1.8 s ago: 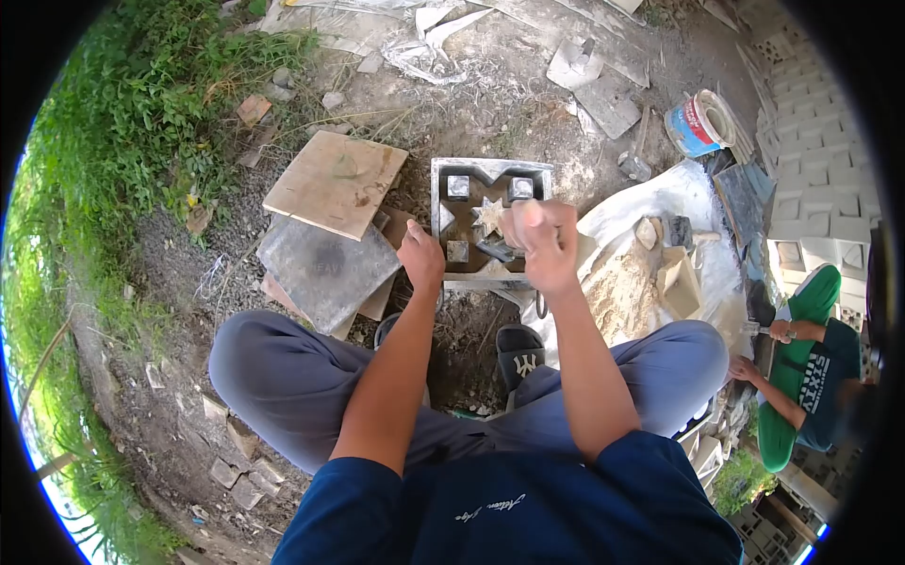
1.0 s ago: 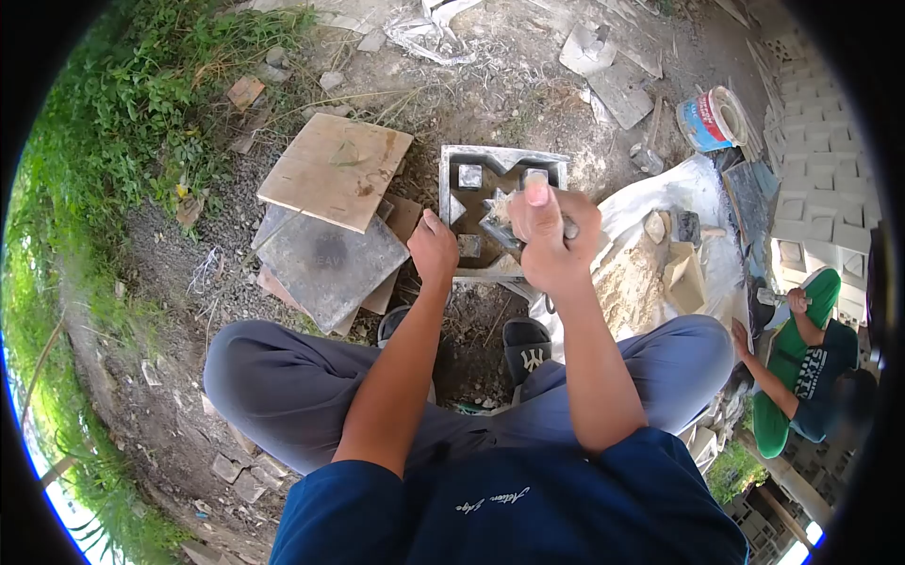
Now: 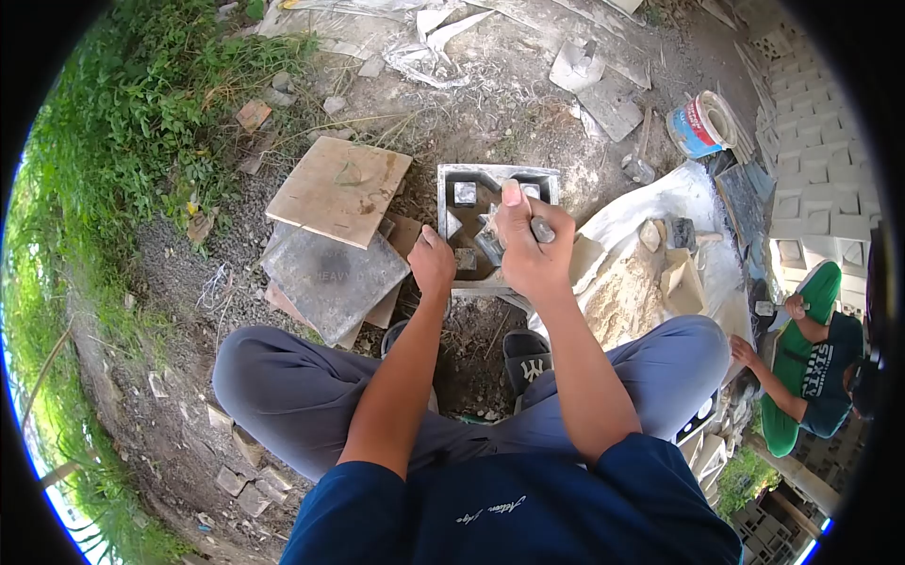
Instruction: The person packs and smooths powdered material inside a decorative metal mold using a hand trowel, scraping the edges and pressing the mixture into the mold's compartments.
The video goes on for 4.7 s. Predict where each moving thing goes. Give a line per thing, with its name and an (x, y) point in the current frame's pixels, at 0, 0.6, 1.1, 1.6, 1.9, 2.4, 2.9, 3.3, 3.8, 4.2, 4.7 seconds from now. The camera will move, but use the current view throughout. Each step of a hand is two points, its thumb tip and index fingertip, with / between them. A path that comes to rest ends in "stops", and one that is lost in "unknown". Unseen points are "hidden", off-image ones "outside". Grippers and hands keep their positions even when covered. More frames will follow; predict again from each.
metal tamping tool with flat head: (509, 242) (507, 249) (510, 248) (501, 227) (496, 218) (499, 212) (506, 212) (500, 225) (498, 224) (534, 222) (586, 284)
left hand: (426, 226)/(433, 239) (427, 225)/(434, 239) (427, 225)/(437, 241) (428, 227)/(437, 241) (429, 230)/(436, 244) (429, 226)/(435, 245) (430, 226)/(436, 243) (430, 227)/(437, 243) (429, 227)/(436, 239) (429, 225)/(437, 241) (403, 237)/(435, 237)
right hand: (503, 188)/(508, 232) (533, 237)/(519, 250) (511, 226)/(517, 241) (521, 213)/(519, 239) (528, 209)/(525, 253) (533, 207)/(529, 246) (535, 224)/(528, 247) (498, 223)/(509, 253) (523, 223)/(521, 256) (665, 295)/(588, 224) (675, 275)/(575, 301)

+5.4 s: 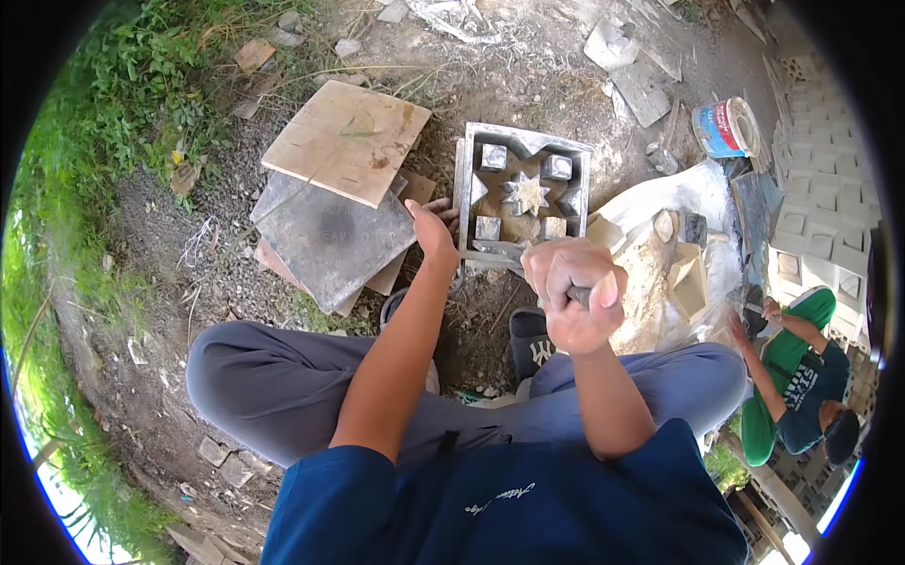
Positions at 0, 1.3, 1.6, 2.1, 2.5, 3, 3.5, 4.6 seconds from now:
metal tamping tool with flat head: (544, 271) (523, 261) (516, 252) (527, 254) (531, 270) (543, 285) (558, 260) (600, 240)
left hand: (408, 201)/(448, 201) (408, 202)/(448, 202) (409, 203)/(450, 202) (413, 195)/(443, 191) (560, 259)/(530, 261) (565, 255)/(523, 289) (572, 242)/(532, 285) (551, 237)/(564, 263)
right hand: (617, 284)/(565, 300) (495, 221)/(509, 258) (486, 218)/(505, 254) (498, 228)/(512, 262) (600, 217)/(587, 210) (578, 216)/(581, 223) stops

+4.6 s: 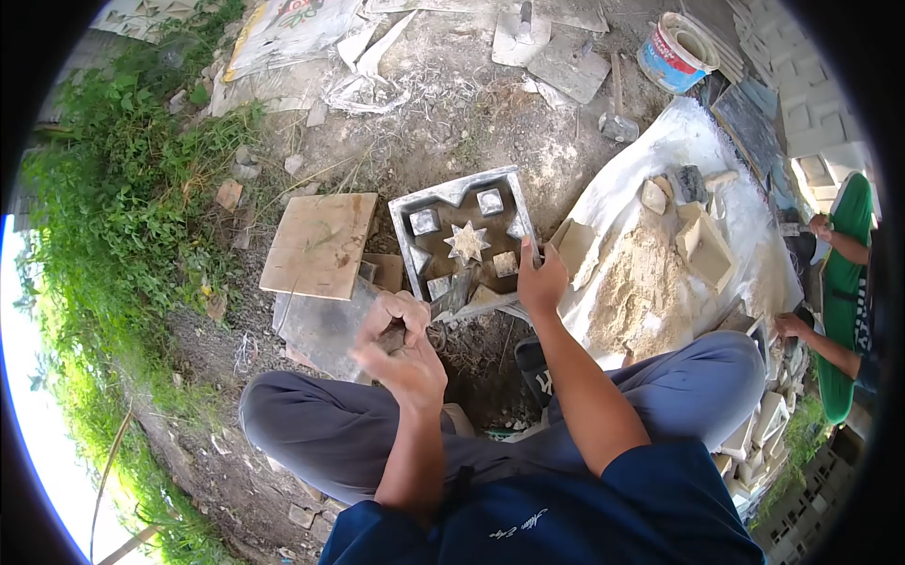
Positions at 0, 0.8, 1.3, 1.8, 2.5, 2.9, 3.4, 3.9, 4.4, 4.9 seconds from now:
metal tamping tool with flat head: (430, 311) (464, 315) (466, 312) (484, 308) (511, 337) (524, 319) (527, 328) (499, 322) (454, 324) (459, 309)
left hand: (330, 348)/(414, 338) (385, 365)/(432, 374) (392, 332)/(431, 350) (433, 324)/(462, 335) (462, 412)/(474, 402) (552, 343)/(524, 364) (522, 403)/(504, 395) (462, 339)/(464, 360) (349, 365)/(385, 387) (397, 290)/(412, 330)

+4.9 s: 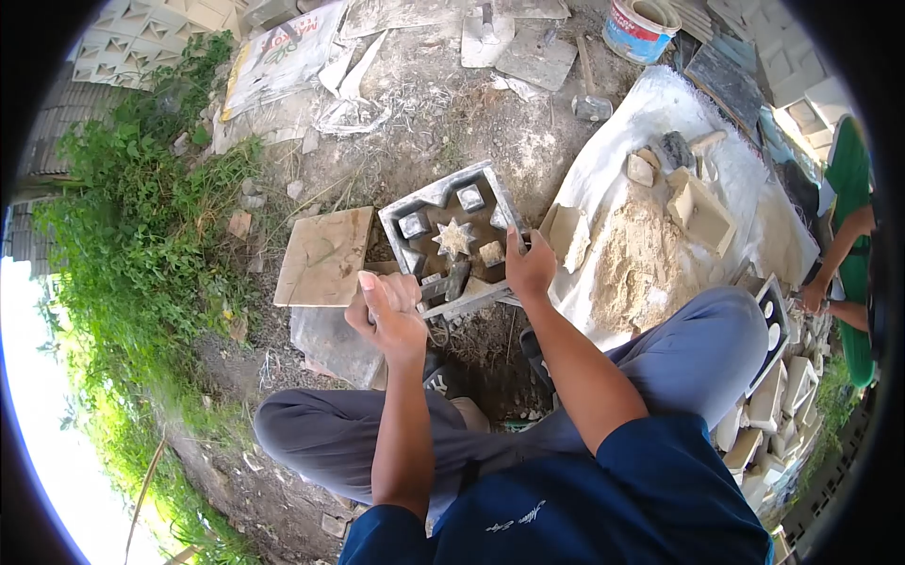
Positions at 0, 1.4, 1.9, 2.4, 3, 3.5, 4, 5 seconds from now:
metal tamping tool with flat head: (427, 291) (434, 281) (436, 273) (436, 271) (445, 276) (438, 270) (464, 265) (471, 258)
left hand: (368, 278)/(389, 315) (352, 273)/(405, 302) (367, 250)/(401, 289) (368, 237)/(395, 278) (413, 285)/(421, 315) (369, 264)/(394, 296) (384, 234)/(422, 269) (418, 223)/(448, 253)

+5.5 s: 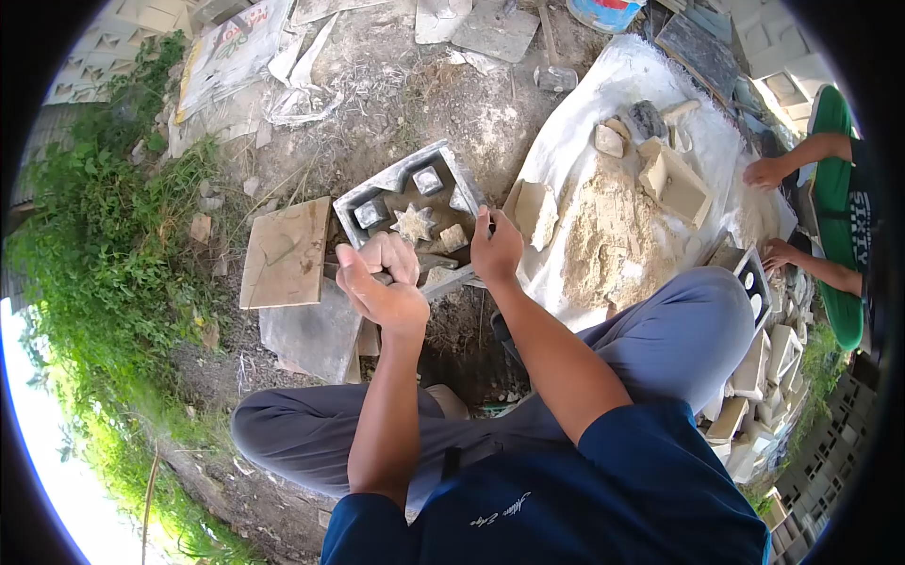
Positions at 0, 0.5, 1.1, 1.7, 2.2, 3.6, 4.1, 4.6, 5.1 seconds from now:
metal tamping tool with flat head: (416, 266) (367, 276) (395, 285) (424, 278) (429, 273) (440, 289) (460, 269) (458, 265) (464, 260)
left hand: (328, 253)/(375, 289) (253, 249)/(331, 288) (339, 251)/(393, 301) (352, 266)/(413, 300) (360, 242)/(397, 291) (361, 281)/(414, 324) (431, 286)/(448, 325) (387, 263)/(422, 303) (395, 240)/(421, 288)
right hand: (484, 211)/(488, 219) (483, 210)/(488, 219) (484, 211)/(487, 217) (489, 208)/(485, 221) (536, 197)/(492, 204) stops

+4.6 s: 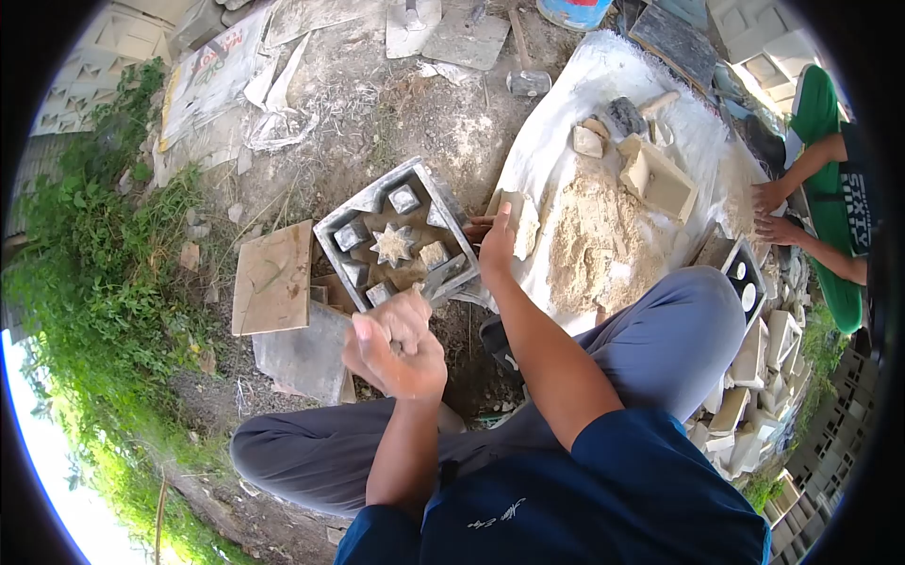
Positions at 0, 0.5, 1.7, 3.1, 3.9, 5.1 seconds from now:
metal tamping tool with flat head: (424, 292) (430, 287) (431, 302) (447, 299) (449, 286) (435, 279)
left hand: (353, 297)/(393, 331) (359, 274)/(391, 317) (392, 304)/(402, 333) (417, 330)/(440, 365) (406, 312)/(429, 344) (382, 277)/(399, 318)

